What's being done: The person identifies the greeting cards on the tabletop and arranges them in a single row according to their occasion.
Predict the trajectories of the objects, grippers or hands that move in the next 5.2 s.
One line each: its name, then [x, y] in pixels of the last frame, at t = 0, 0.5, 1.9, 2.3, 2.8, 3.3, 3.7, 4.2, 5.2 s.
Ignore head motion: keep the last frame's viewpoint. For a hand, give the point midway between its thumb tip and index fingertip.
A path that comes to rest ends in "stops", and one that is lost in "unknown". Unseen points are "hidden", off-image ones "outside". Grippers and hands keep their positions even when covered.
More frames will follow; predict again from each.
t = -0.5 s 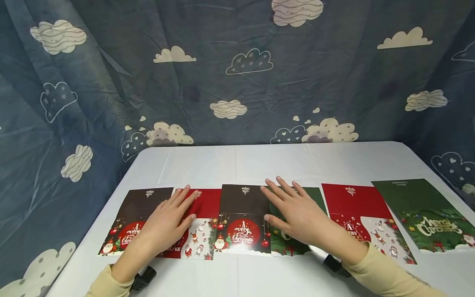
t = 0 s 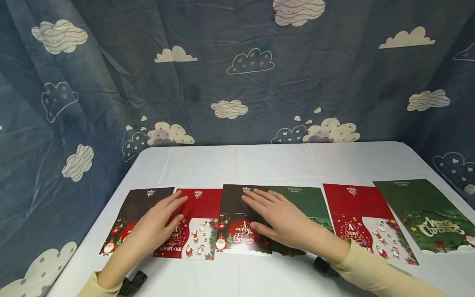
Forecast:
red Christmas card: [191, 219] [191, 219] [186, 220] [185, 210] [178, 194] [171, 181] [169, 174] [167, 167] [163, 161]
left hand: [193, 206] [180, 205] [170, 198] [164, 191] [154, 177] [149, 168] [148, 161] [150, 153] [148, 146]
right hand: [253, 210] [232, 223] [223, 214] [221, 203] [215, 183] [207, 168] [206, 168] [203, 164] [195, 157]

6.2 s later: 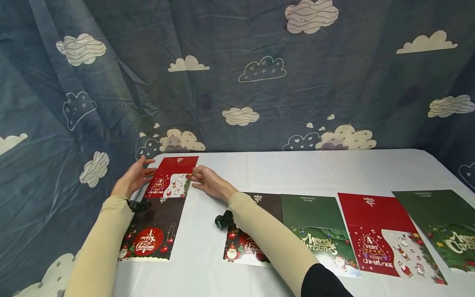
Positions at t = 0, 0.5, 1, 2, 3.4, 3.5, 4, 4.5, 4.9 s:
right hand: [199, 171] [200, 170] [206, 161] [235, 157] [309, 171] [316, 172] [356, 166] [381, 180] [403, 195]

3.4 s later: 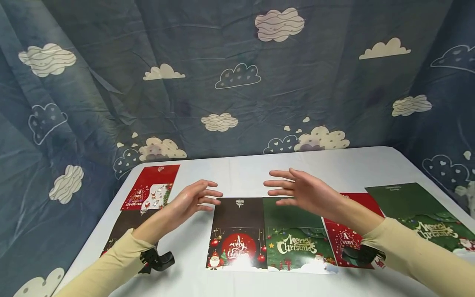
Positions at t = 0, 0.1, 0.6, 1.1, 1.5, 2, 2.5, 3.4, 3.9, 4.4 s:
left hand: [220, 185] [225, 185] [245, 186] [280, 191] [301, 202] [319, 205] [324, 208] [324, 208] [323, 204] [320, 202]
right hand: [285, 172] [291, 172] [326, 164] [350, 177] [371, 189] [388, 200] [389, 208] [392, 209] stops

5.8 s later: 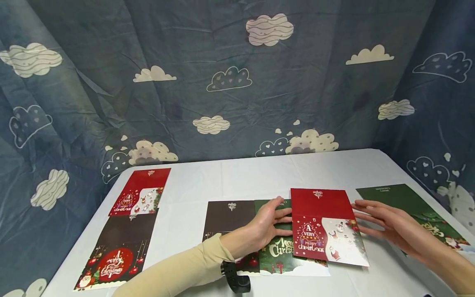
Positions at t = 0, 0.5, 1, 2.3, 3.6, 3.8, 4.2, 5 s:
red Christmas card: [326, 222] [308, 212] [284, 206] [233, 199] [195, 189] [191, 186] [186, 183] [184, 187]
left hand: [289, 197] [274, 189] [255, 186] [209, 188] [175, 176] stops
right hand: [367, 204] [348, 195] [324, 188] [269, 181] [230, 169] [225, 167] [218, 164] [216, 170]

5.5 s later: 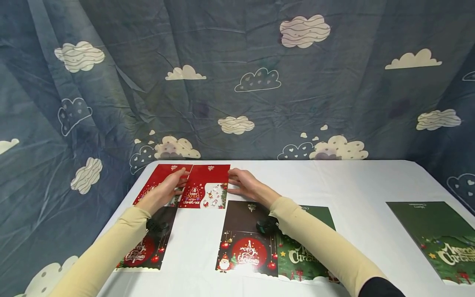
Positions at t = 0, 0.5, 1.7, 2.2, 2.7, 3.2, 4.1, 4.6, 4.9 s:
left hand: [196, 171] [189, 172] [196, 187] [209, 190] [222, 194] [241, 200] [273, 219] [278, 219] [277, 216]
right hand: [235, 172] [238, 171] [251, 174] [268, 179] [282, 183] [303, 193] [338, 212] [347, 225] [350, 224]

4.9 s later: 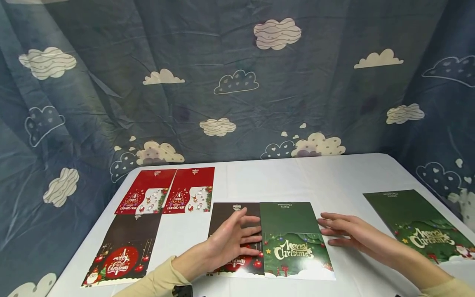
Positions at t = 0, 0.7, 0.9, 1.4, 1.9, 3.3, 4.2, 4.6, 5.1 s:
green Christmas card: [292, 235] [291, 233] [290, 232] [281, 222] [270, 213] [242, 186] [237, 182] stops
left hand: [260, 214] [257, 213] [255, 211] [246, 202] [236, 194] [215, 172] stops
right hand: [329, 217] [330, 215] [328, 214] [319, 203] [308, 197] [277, 173] [269, 166] [268, 170] [267, 172]

